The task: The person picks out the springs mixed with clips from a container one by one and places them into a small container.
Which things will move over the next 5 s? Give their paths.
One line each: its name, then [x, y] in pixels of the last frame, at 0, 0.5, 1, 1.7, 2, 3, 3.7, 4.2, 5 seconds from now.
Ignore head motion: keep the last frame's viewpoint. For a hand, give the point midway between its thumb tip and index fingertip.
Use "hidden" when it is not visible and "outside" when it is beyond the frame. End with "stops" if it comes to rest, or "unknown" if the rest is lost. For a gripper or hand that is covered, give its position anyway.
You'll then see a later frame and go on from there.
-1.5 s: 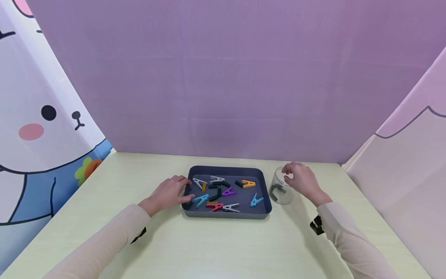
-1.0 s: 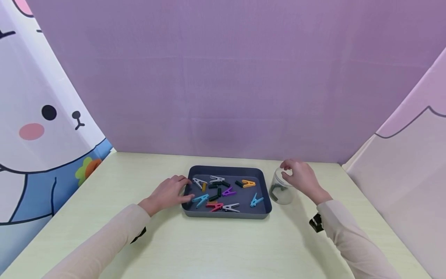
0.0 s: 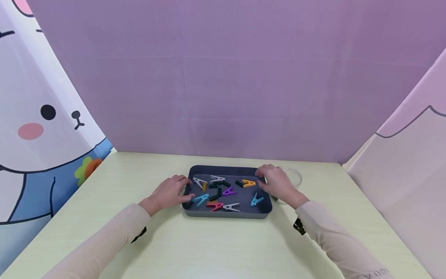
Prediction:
short black spring: [239, 184] [239, 184] [239, 184] [239, 184] [239, 184] [239, 180] [248, 172] [260, 167] [279, 168]
right hand: [256, 179] [245, 186] [240, 185] [238, 186] [237, 186] [238, 182] [247, 175] [260, 169] [280, 170]

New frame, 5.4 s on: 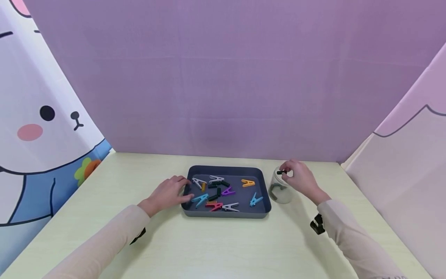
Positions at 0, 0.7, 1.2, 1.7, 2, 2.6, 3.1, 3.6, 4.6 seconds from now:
right hand: [281, 173] [281, 174] [281, 174] [280, 171] [277, 170] [264, 174] [248, 181] [237, 184] [227, 183]

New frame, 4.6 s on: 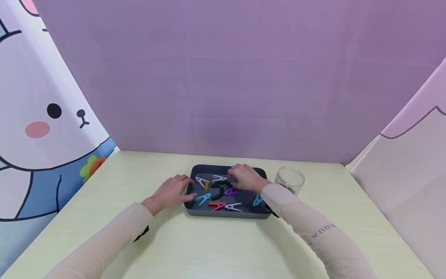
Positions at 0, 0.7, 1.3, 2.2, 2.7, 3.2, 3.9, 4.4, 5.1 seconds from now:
short black spring: [228, 183] [228, 183] [228, 183] [228, 182] [228, 181] [231, 176] [241, 177] [252, 177] [273, 172]
right hand: [229, 183] [228, 183] [227, 185] [227, 183] [229, 181] [231, 178] [240, 179] [251, 179] [274, 174]

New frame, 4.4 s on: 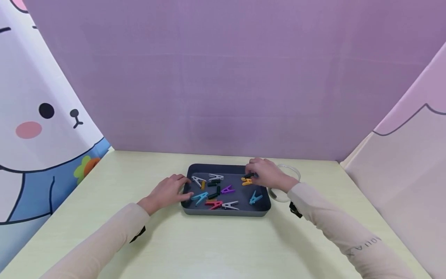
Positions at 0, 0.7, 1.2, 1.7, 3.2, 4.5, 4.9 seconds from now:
short black spring: [249, 175] [270, 171] [280, 169] [282, 173] hidden hidden hidden
right hand: [248, 178] [271, 172] [281, 170] [282, 174] [281, 175] [248, 182] [237, 186]

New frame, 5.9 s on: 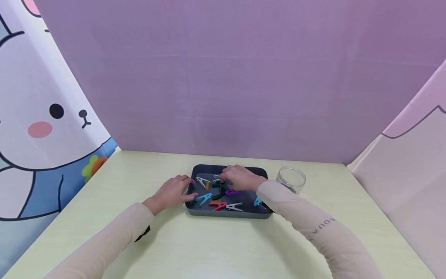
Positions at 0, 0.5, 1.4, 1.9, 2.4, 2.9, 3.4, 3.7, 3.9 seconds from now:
short black spring: [223, 191] [223, 191] [223, 190] [223, 191] [226, 189] [232, 183] [245, 177] [253, 175] hidden
right hand: [223, 185] [221, 188] [220, 191] [222, 192] [225, 189] [232, 184] [245, 179] [254, 176] unknown

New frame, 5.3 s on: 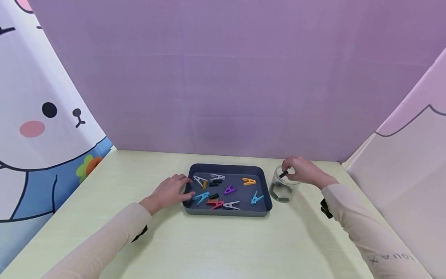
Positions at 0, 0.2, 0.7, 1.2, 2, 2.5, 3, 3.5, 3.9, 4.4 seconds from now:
right hand: [285, 174] [285, 176] [284, 177] [283, 176] [270, 171] [255, 179] [240, 187] [226, 190] [219, 192] [216, 196]

